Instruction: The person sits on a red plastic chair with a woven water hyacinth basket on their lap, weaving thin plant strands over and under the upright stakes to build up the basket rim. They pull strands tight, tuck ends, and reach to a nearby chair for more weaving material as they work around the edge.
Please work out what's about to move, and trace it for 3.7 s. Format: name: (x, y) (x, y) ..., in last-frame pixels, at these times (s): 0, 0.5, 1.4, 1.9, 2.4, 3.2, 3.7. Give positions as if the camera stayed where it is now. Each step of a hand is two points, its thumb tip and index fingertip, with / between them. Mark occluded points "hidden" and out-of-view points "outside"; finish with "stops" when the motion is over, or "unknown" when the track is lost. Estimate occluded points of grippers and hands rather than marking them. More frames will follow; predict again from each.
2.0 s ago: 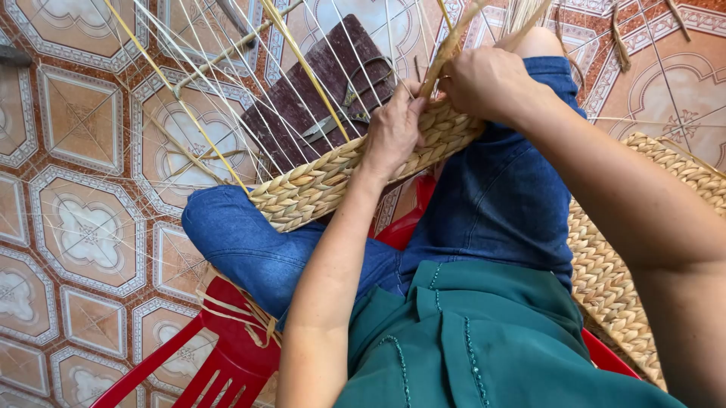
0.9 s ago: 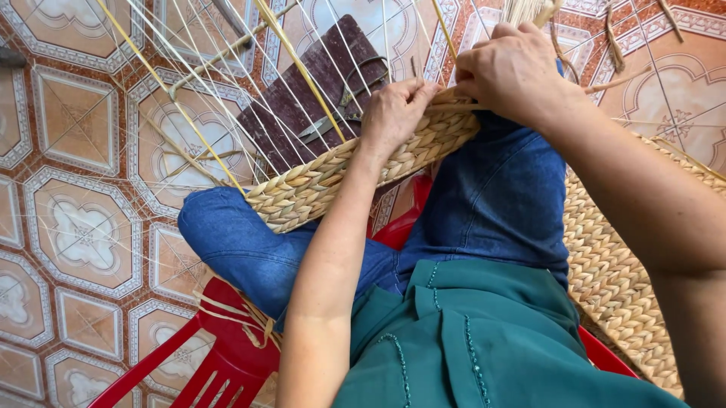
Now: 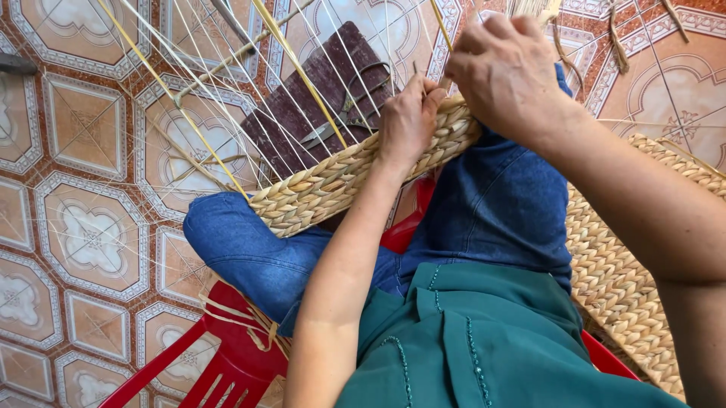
thick dried water hyacinth strand: (547, 14) (543, 21) (546, 15) (597, 44) (521, 37) (432, 29) (446, 25)
short thin water hyacinth strand: (502, 63) (442, 42) (446, 87) (449, 111) (470, 129) (500, 157) (516, 130)
left hand: (441, 87)/(434, 93) (430, 90)/(432, 89) (430, 74)/(429, 80) (441, 79)/(440, 79) (464, 89)/(453, 91) (446, 79)/(442, 89) (446, 80)/(449, 77)
right hand: (452, 72)/(458, 68) (460, 60)/(461, 61) (474, 74)/(481, 65) (468, 128)/(480, 110) unknown

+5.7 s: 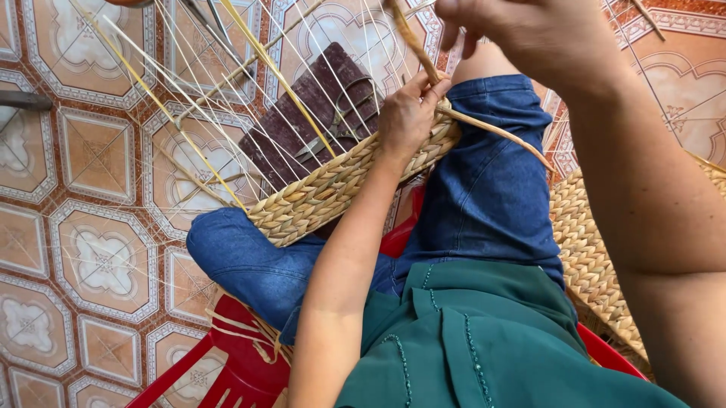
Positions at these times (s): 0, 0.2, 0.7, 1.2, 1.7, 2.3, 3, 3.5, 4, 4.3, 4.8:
thick dried water hyacinth strand: (411, 40) (394, 38) (388, 37) (380, 39) (414, 33) (354, 54) (356, 45) (289, 95) (286, 119) (290, 133) (292, 144)
short thin water hyacinth strand: (499, 131) (506, 105) (522, 35) hidden hidden (408, 130) (415, 136) (406, 139) (405, 137) (415, 114) (382, 78)
left hand: (448, 82)/(442, 80) (438, 82)/(437, 85) (434, 78)/(435, 83) (417, 92)/(418, 79) (413, 73)/(406, 73) (414, 127)/(422, 113) (394, 80)/(406, 85) (384, 102)/(367, 71) (363, 141)/(358, 155) (421, 137)/(402, 106) (400, 98)/(393, 93)

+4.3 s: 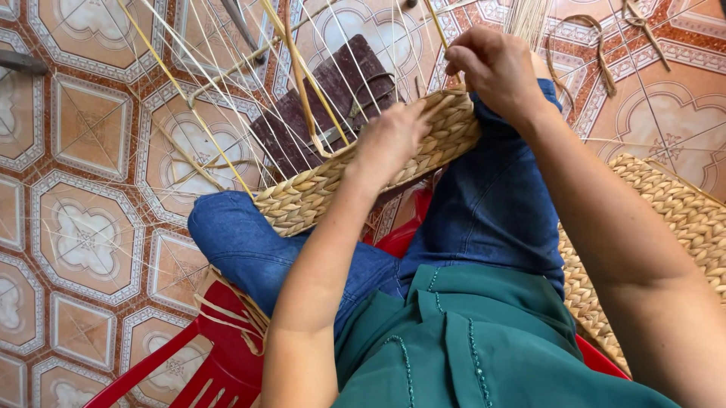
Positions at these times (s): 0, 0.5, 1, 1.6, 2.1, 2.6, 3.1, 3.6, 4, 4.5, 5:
woven water hyacinth basket panel with stakes: (357, 170) (357, 171) (354, 175) (365, 165) (391, 139) (394, 141) (370, 165) (369, 180) (378, 184) (360, 173) (367, 181)
thick dried water hyacinth strand: (309, 113) (308, 126) (325, 159) (395, 160) (417, 169) (414, 179) (389, 200) (378, 224) (381, 232) (385, 201) (407, 183)
short thin water hyacinth strand: (437, 108) (406, 69) (418, 92) hidden hidden hidden hidden hidden hidden hidden hidden
long bent water hyacinth strand: hidden hidden hidden hidden (251, 351) (250, 293) (115, 328) (281, 168) (272, 252) (275, 239) (278, 239)
left hand: (440, 132)/(423, 99) (421, 91)/(414, 86) (415, 103)/(408, 90) (374, 219)/(360, 211) (246, 292)/(250, 285) (248, 291)/(249, 293) (121, 359)/(117, 352) (275, 194)/(279, 197) (375, 161)/(367, 145) (395, 134)/(394, 122) (422, 114)/(419, 113)
right hand: (446, 62)/(444, 60) (426, 88)/(427, 82) (427, 96)/(424, 91) (422, 93)/(426, 82) (459, 74)/(459, 74) (455, 74)/(450, 65) (424, 89)/(423, 73) (420, 100)/(414, 85) (415, 126)/(413, 121) (452, 84)/(447, 84) (439, 104)/(443, 99)

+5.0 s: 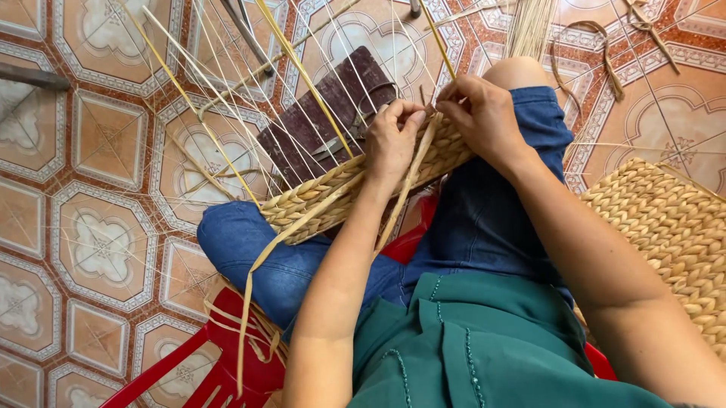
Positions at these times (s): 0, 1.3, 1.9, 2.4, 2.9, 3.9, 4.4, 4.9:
thick dried water hyacinth strand: (408, 181) (277, 163) (353, 96) (325, 207) (350, 257) (320, 179) (380, 152) (388, 151)
long bent water hyacinth strand: (281, 236) (271, 239) (303, 252) (338, 220) (298, 218) (269, 57) (239, 73) (246, 162)
left hand: (423, 113)/(420, 112) (387, 112)/(377, 105) (411, 103)/(417, 97) (317, 148)/(315, 157) (395, 123)/(394, 117) (404, 103)/(407, 109) (280, 85)/(314, 86) (384, 144)/(369, 139)
right hand: (439, 103)/(443, 97) (410, 115)/(413, 108) (420, 97)/(417, 96) (415, 96)/(418, 95) (414, 106)/(409, 97) (412, 101)/(414, 98) (406, 106)/(407, 104) (396, 124)/(395, 119)

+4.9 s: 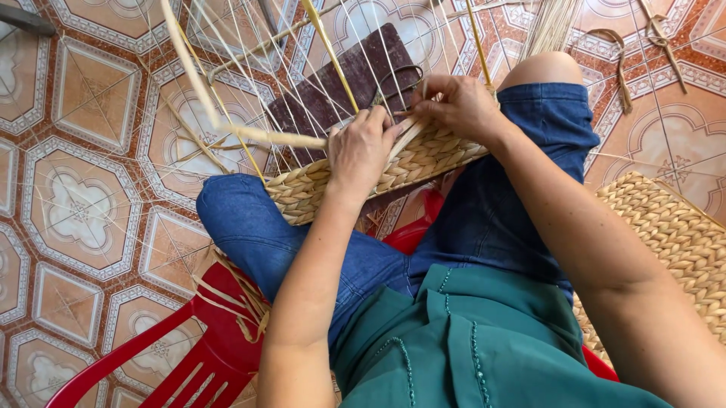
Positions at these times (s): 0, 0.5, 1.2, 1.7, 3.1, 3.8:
thick dried water hyacinth strand: (403, 138) (390, 143) (353, 90) (359, 68) (293, 103) (284, 103)
long bent water hyacinth strand: (255, 134) (258, 185) (230, 172) (279, 179) (245, 177) (381, 51)
left hand: (399, 131)/(384, 124) (380, 165)/(357, 118) (346, 122)/(332, 115) (393, 98)/(407, 95) (358, 157)/(369, 138) (383, 85)/(390, 93)
right hand: (414, 111)/(413, 106) (419, 100)/(423, 98) (407, 116)/(408, 108) (417, 98)/(417, 98) (402, 124)/(394, 109) (404, 107)/(409, 106)

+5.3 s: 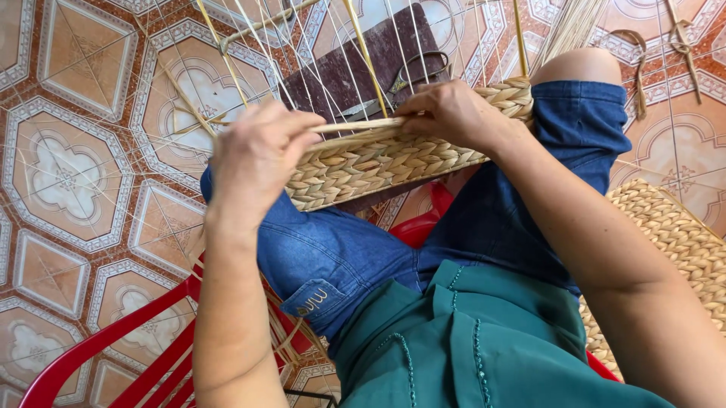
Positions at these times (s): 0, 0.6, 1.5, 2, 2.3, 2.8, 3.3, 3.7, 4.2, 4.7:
thick dried water hyacinth strand: (340, 142) (309, 134) (389, 146) (300, 172) (337, 142) (304, 145) (382, 138) (389, 140) (383, 137) (386, 144)
long bent water hyacinth strand: (346, 126) (403, 42) (277, 174) (272, 161) (348, 136) (372, 41) (365, 44) (350, 98) (315, 125) (245, 184)
left hand: (327, 135)/(327, 124) (405, 93)/(401, 100) (367, 161)/(352, 155) (384, 153)/(381, 129) (338, 148)/(331, 143) (384, 116)/(380, 103) (375, 67)/(374, 71) (346, 129)/(353, 119) (295, 153)/(304, 152) (251, 173)/(254, 160)
right hand: (404, 129)/(397, 113) (416, 96)/(415, 96) (403, 106)/(404, 103) (413, 90)/(414, 87) (393, 133)/(389, 116) (402, 100)/(407, 88) (392, 101)/(402, 110) (399, 96)/(396, 97) (401, 92)/(392, 90) (405, 97)/(395, 95)

